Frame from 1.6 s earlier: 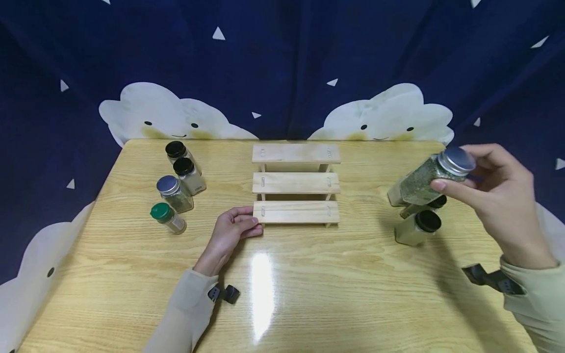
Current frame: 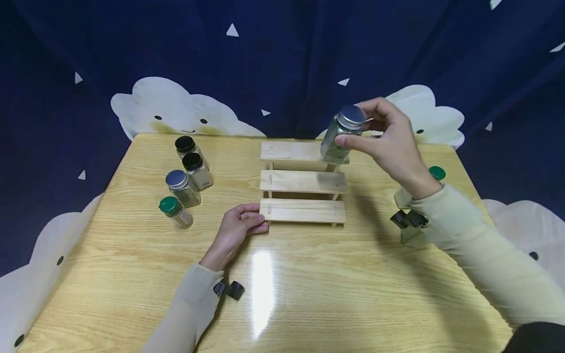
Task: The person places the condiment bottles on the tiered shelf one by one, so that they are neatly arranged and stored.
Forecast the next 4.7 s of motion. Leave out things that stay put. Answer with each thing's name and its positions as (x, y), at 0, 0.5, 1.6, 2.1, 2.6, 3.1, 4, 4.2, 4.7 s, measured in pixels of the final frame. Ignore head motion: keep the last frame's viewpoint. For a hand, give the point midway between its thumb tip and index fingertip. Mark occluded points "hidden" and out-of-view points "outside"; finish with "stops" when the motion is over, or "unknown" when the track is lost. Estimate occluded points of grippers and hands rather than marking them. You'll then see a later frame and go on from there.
silver-lidded glass jar of green herbs: (342, 135) (320, 128) (283, 131) (280, 132) (279, 133) stops
right hand: (346, 126) (323, 119) (284, 121) (280, 124) (279, 125) (276, 126) (277, 124) (283, 123) (307, 129)

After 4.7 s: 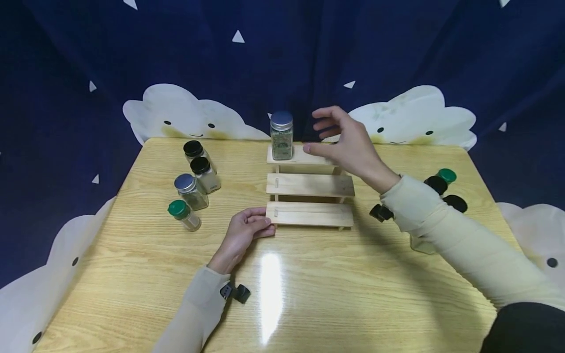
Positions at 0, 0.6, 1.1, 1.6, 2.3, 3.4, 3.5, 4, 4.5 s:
black-lidded jar of pale powder: (424, 244) (424, 244) (424, 244) (424, 244) (424, 244) (424, 244) (424, 244) (442, 231) (440, 231)
right hand: (311, 131) (359, 131) (408, 139) (440, 164) (453, 195) (456, 217) (454, 219) (447, 226) (442, 226)

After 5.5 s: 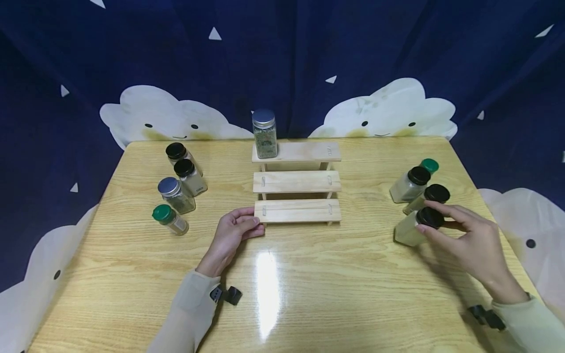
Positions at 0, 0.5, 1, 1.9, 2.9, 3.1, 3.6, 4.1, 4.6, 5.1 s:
black-lidded jar of pale powder: (418, 227) (418, 213) (401, 194) (370, 158) (336, 135) (329, 132) (314, 127) (303, 128) (299, 130) (297, 132)
right hand: (426, 217) (427, 202) (412, 181) (380, 139) (340, 115) (331, 112) (314, 106) (302, 109) (297, 113) (294, 115)

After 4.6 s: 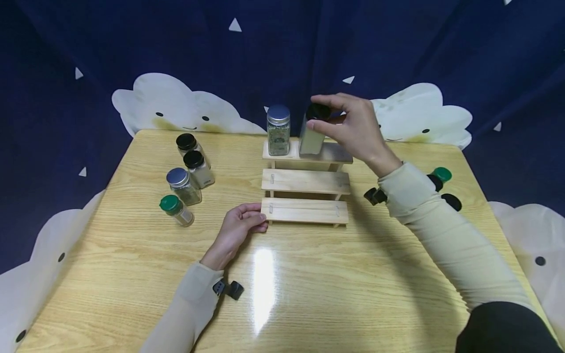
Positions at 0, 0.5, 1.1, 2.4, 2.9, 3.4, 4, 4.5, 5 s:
right hand: (313, 112) (309, 114) (308, 115) (318, 112) (347, 107) (385, 117) (438, 141) (454, 163) (464, 182)

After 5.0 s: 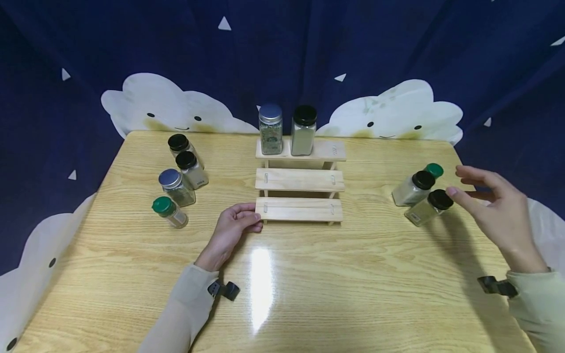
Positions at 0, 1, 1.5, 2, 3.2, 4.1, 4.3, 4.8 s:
black-lidded jar of tan powder: (428, 208) (428, 208) (427, 208) (429, 210) (399, 196) (366, 166) (360, 159) (351, 143)
right hand: (455, 178) (440, 199) (438, 200) (442, 203) (421, 187) (388, 155) (381, 148) (369, 131)

